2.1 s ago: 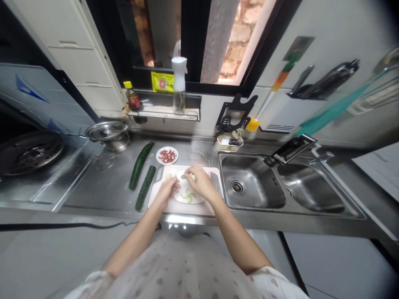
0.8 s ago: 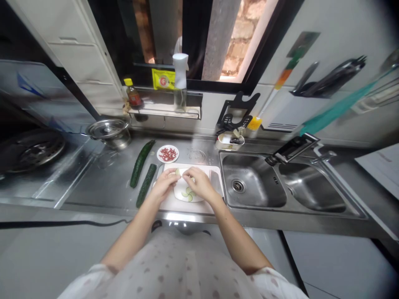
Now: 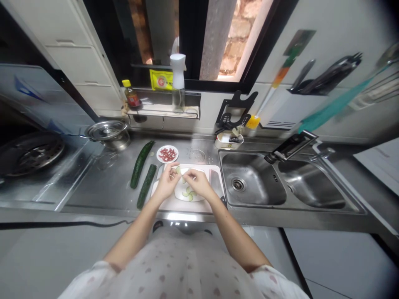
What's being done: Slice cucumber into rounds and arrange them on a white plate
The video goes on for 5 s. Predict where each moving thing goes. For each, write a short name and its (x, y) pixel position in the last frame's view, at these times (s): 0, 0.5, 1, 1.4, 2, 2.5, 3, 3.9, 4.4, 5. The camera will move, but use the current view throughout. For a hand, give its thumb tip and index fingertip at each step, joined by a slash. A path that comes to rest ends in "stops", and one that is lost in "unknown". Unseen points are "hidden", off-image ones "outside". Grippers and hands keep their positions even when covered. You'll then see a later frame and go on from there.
thin cucumber slice: (178, 170) (180, 172) (181, 174) (180, 178) (181, 180) (178, 179) stops
left hand: (182, 176)/(179, 164) (183, 176)/(180, 166) (180, 175)/(180, 169) (178, 178)/(181, 174) (177, 179)/(182, 174) (175, 176)/(177, 174) (177, 178)/(178, 176) (177, 179)/(179, 176) (167, 175)/(167, 172) (169, 175)/(168, 174)
right hand: (185, 175)/(184, 178) (186, 177)/(184, 179) (185, 179)/(183, 182) (184, 182)/(182, 185) (184, 181)/(183, 182) (184, 183)/(184, 184) (182, 185)/(182, 185) (182, 185)/(182, 185) (185, 182)/(184, 180) (192, 188)/(191, 188)

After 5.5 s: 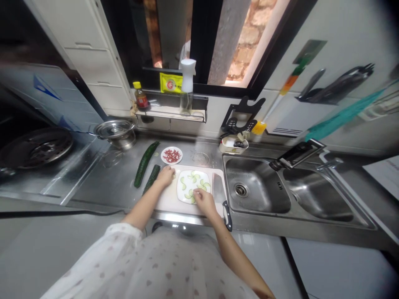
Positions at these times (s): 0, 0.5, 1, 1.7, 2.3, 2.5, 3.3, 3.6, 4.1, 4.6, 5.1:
thin cucumber slice: (174, 175) (173, 175) (178, 172) (183, 177) (186, 177) (186, 177) (184, 175) (185, 176) (184, 181) stops
left hand: (173, 175)/(174, 175) (171, 174)/(172, 174) (179, 170)/(176, 168) unknown
right hand: (196, 192)/(193, 192) (195, 192)/(193, 192) (186, 183)/(185, 176) (189, 180)/(185, 178) stops

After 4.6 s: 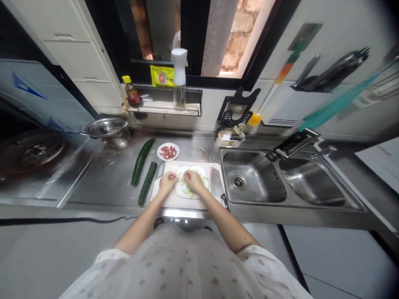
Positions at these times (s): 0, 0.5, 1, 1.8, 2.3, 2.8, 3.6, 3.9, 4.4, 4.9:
left hand: (177, 179)/(176, 177) (175, 179)/(175, 178) (175, 179)/(176, 177) (177, 183)/(182, 181) (177, 182)/(181, 180) (178, 183)/(180, 182) (179, 181)/(180, 183) (178, 181)/(180, 180) (165, 162)/(166, 159) (172, 155)/(169, 157)
right hand: (186, 176)/(184, 177) (185, 175)/(183, 177) (185, 176)/(184, 177) (187, 179)/(187, 179) (188, 178)/(187, 179) (188, 179)/(188, 181) (188, 179)/(188, 180) (192, 181)/(191, 182) (202, 182)/(199, 183) (205, 183)/(202, 184)

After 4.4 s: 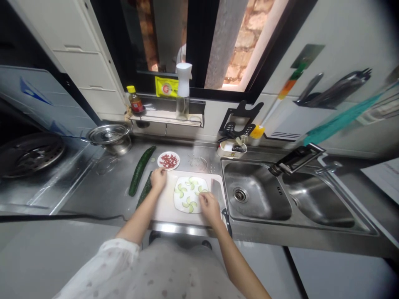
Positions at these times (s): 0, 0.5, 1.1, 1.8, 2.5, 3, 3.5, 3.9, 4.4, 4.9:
small red chili piece: hidden hidden hidden hidden hidden (165, 161) (173, 162) (177, 164) (183, 167) (187, 170)
left hand: (164, 171)/(165, 168) (172, 164)/(168, 166) (165, 164)/(164, 165) (166, 164)/(164, 166) (170, 165)/(168, 166) (168, 159)/(168, 161) (173, 159)/(173, 161) (178, 162)/(177, 164) (182, 167)/(182, 169) (184, 168)/(185, 171)
right hand: (202, 195)/(198, 197) (205, 197)/(202, 198) (205, 197)/(202, 199) (205, 198)/(202, 200) (205, 199)/(202, 201) (202, 196)/(199, 198) (182, 170)/(180, 169) (178, 164)/(177, 166) (186, 169)/(185, 171) (190, 171)/(188, 173)

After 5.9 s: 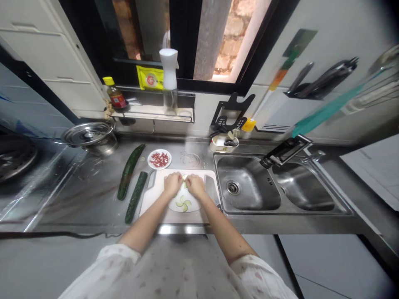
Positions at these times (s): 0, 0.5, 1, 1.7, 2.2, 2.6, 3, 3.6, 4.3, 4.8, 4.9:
left hand: (181, 179)/(180, 179) (183, 179)/(181, 180) (182, 179)/(181, 179) (183, 179)/(181, 178) (180, 177)/(180, 177) (164, 166)/(165, 165) (165, 167)/(165, 164) (164, 167)/(165, 163) (165, 162)/(164, 163) (172, 162)/(170, 164) (173, 163)/(172, 165)
right hand: (187, 180)/(187, 182) (187, 181)/(187, 182) (189, 179)/(188, 181) (187, 180)/(187, 181) (188, 179)/(187, 180) (194, 182)/(192, 183) (196, 189)/(194, 189) (197, 190)/(195, 190) (199, 192)/(195, 193) (197, 189)/(194, 189) (197, 186)/(194, 186)

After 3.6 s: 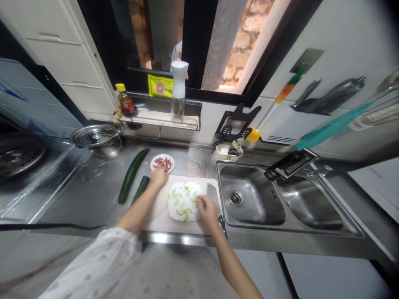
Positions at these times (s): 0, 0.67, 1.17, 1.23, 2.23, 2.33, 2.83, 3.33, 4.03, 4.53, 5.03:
small red chili piece: hidden hidden (173, 170) (175, 172) (191, 191) (192, 190) (196, 197) stops
left hand: (167, 173)/(167, 168) (168, 168)/(166, 168) (175, 168)/(173, 170) (176, 170)/(175, 171) (191, 190)/(189, 192) (191, 189)/(189, 191) (190, 196)/(190, 196) (193, 194)/(192, 197) stops
right hand: (199, 199)/(196, 199) (201, 201)/(197, 202) (199, 198)/(196, 197) (199, 195)/(196, 195) (193, 191)/(192, 193) (195, 192)/(194, 194) (200, 197)/(200, 200) stops

